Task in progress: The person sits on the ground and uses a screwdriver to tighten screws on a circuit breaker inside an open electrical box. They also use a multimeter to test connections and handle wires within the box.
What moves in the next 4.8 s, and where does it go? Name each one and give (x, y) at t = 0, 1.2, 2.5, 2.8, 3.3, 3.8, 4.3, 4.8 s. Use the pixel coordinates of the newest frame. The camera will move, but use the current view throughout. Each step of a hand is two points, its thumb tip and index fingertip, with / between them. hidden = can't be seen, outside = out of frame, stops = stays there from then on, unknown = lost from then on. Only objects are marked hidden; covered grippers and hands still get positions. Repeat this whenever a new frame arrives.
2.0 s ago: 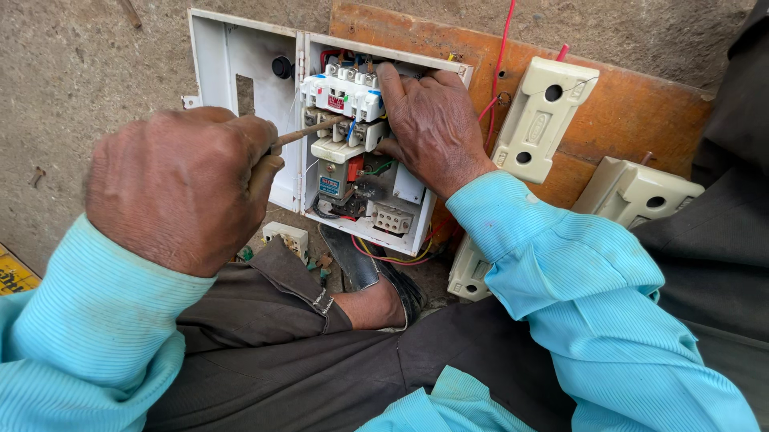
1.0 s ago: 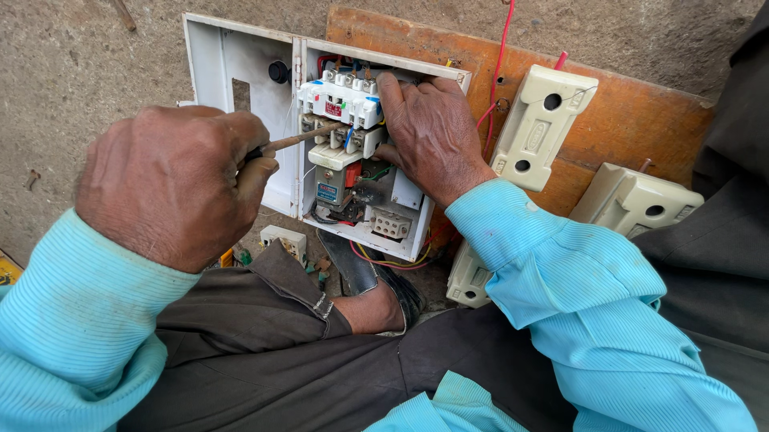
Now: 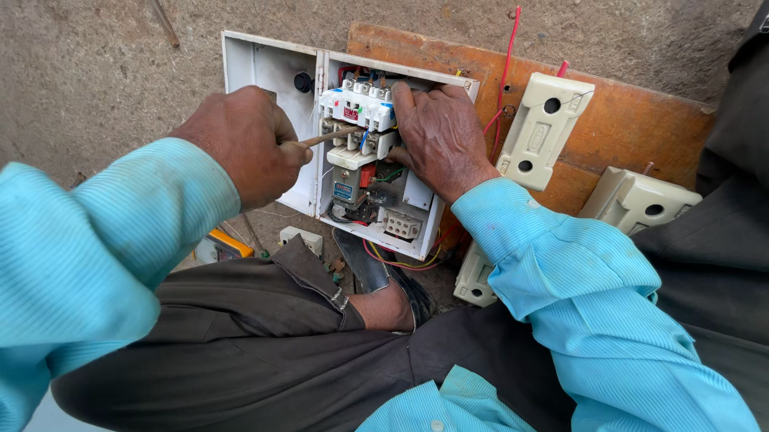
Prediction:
screwdriver with black handle and rusty shaft: (303, 144) (323, 141) (336, 137) (324, 145) (324, 143) (311, 146) stops
left hand: (307, 153)/(287, 158) (307, 151)/(307, 153) (305, 179)/(289, 174) (316, 151)/(316, 144) (324, 157)/(312, 157) (313, 160)/(309, 150) (322, 170)/(311, 155) (314, 170)/(310, 150)
right hand: (389, 159)/(405, 89) (389, 159)/(404, 100) (389, 158)/(404, 102) (392, 160)/(405, 104) (389, 160)/(403, 95) (376, 149)/(390, 88) (382, 150)/(396, 93) (392, 153)/(404, 98)

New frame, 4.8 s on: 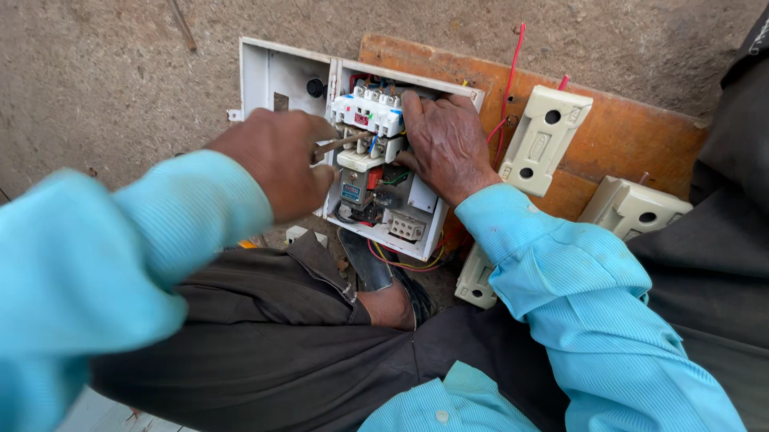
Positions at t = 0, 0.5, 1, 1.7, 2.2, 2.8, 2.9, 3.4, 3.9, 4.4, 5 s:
screwdriver with black handle and rusty shaft: (324, 148) (348, 138) (348, 141) (341, 143) (346, 140) (335, 143) (348, 139) (333, 143) (315, 148) (293, 166) (322, 145)
left hand: (323, 172)/(319, 153) (314, 173)/(315, 163) (320, 177)/(303, 171) (332, 169)/(334, 148) (310, 177)/(306, 162) (333, 161)/(342, 144) (321, 170)/(327, 147) (316, 180)/(318, 172) (287, 159)/(291, 155) (270, 189)/(271, 174) (294, 168)/(273, 171)
right hand: (398, 158)/(411, 105) (395, 163)/(411, 102) (396, 162)/(412, 104) (381, 155)/(396, 88) (383, 158)/(398, 82) (377, 154)/(387, 65) (380, 156)/(395, 78) (392, 157)/(407, 91) (369, 156)/(377, 54) (404, 161)/(412, 77) (414, 166)/(427, 91)

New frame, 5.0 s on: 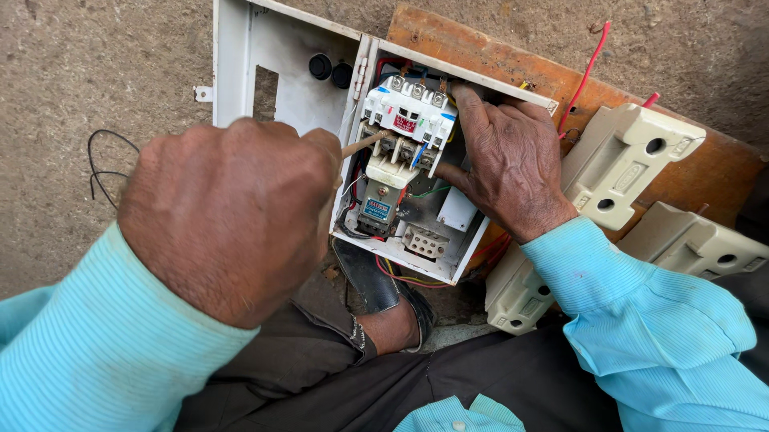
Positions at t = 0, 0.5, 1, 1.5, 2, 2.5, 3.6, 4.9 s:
screwdriver with black handle and rusty shaft: (346, 151) (325, 151) (363, 139) (342, 136) (351, 138) hidden hidden (354, 134)
left hand: (309, 180)/(280, 183) (318, 168)/(282, 167) (320, 167)/(300, 167) (330, 147)/(333, 137) (334, 161)/(306, 160) (321, 185)/(276, 185) (339, 192)/(300, 188) (308, 182)/(287, 174)
right hand: (428, 168)/(456, 84) (410, 164)/(439, 60) (415, 167)/(443, 75) (400, 163)/(431, 49) (398, 164)/(432, 51) (403, 163)/(434, 55) (404, 161)/(434, 66) (409, 161)/(436, 76)

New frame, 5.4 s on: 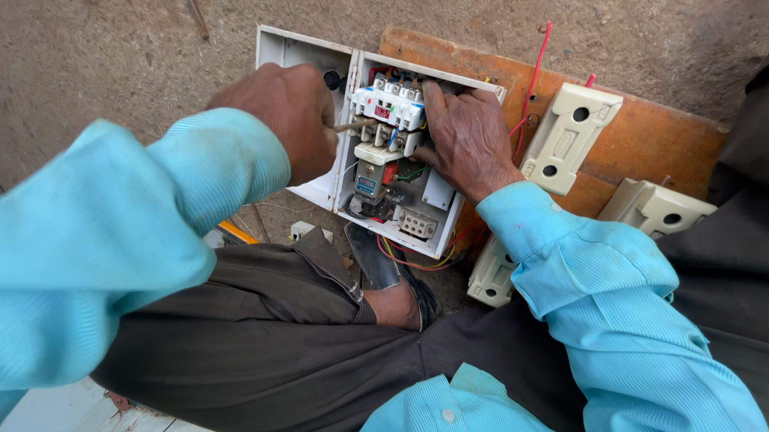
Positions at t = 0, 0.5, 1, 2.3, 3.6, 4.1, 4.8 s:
screwdriver with black handle and rusty shaft: (336, 128) (337, 129) hidden (347, 131) (364, 128) (349, 132) (348, 129)
left hand: (323, 133)/(318, 126) (335, 144)/(301, 132) (336, 160)/(303, 148) (316, 160)/(315, 138) (337, 182)/(322, 180) (331, 147)/(310, 140) (336, 155)/(323, 127)
right hand: (412, 157)/(429, 85) (413, 156)/(430, 85) (412, 157)/(430, 83) (400, 157)/(420, 66) (433, 164)/(440, 79) (412, 161)/(419, 70) (402, 154)/(408, 54)

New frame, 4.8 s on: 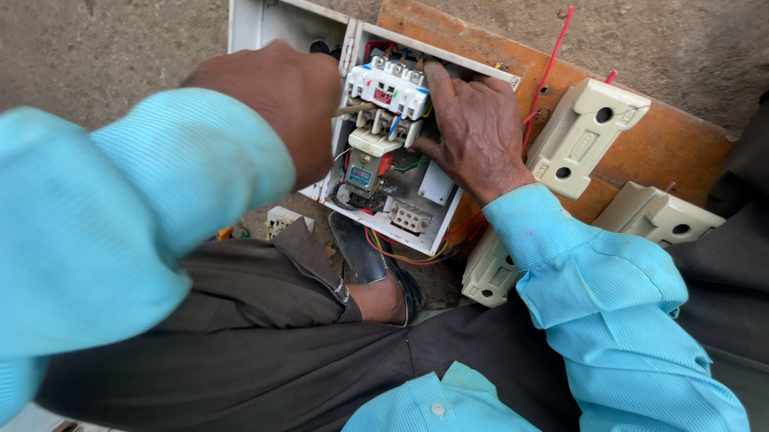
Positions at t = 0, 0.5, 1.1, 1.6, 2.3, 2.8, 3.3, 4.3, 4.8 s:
screwdriver with black handle and rusty shaft: (340, 112) (334, 111) (325, 111) (249, 136) (242, 166) (162, 122) (264, 179) (334, 219) (335, 237)
left hand: (326, 141)/(310, 107) (322, 163)/(323, 150) (265, 151)/(249, 133) (218, 185)/(219, 164) (203, 214)/(199, 186) (124, 166)/(126, 154) (163, 189)/(165, 192) (330, 234)/(331, 235) (323, 244)/(321, 241)
right hand: (396, 141)/(411, 29) (403, 147)/(425, 57) (398, 132)/(413, 32) (430, 105)/(431, 64) (451, 100)/(456, 70) (447, 127)/(465, 70) (560, 242)/(575, 193) (569, 255)/(570, 227) (595, 251)/(584, 231)

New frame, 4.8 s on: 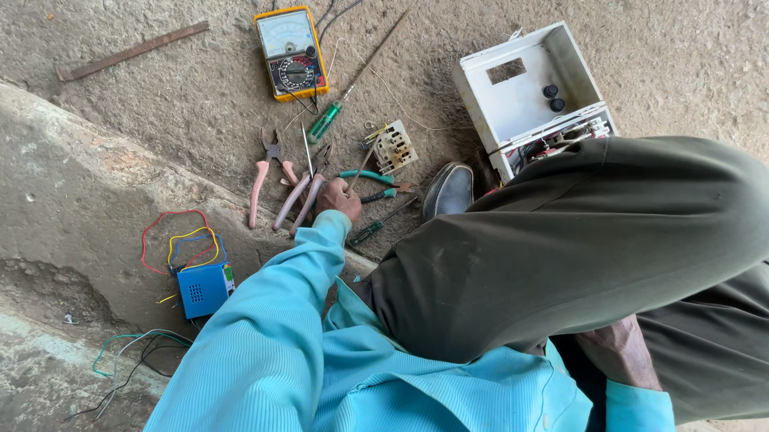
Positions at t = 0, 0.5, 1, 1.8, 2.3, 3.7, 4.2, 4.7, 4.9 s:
screwdriver with dark green handle and grey shaft: (383, 220) (383, 220) (391, 217) (462, 156) outside (719, 312) (696, 242) (655, 109) (619, 123)
left hand: (359, 182)/(351, 179) (354, 201)/(344, 193) (381, 228)/(379, 214) (434, 174)/(428, 151) (561, 205)/(635, 169) (594, 257)/(571, 299) (604, 257)/(576, 256) (580, 126)/(585, 134) (556, 142)/(559, 147)
right hand: (563, 314)/(566, 299) (574, 310)/(576, 295) (586, 308)/(590, 292) (715, 267)/(724, 248) (748, 310)/outside (712, 328)/(727, 323) (676, 279)/(695, 279) (612, 201)/(602, 188) (567, 195)/(561, 181)

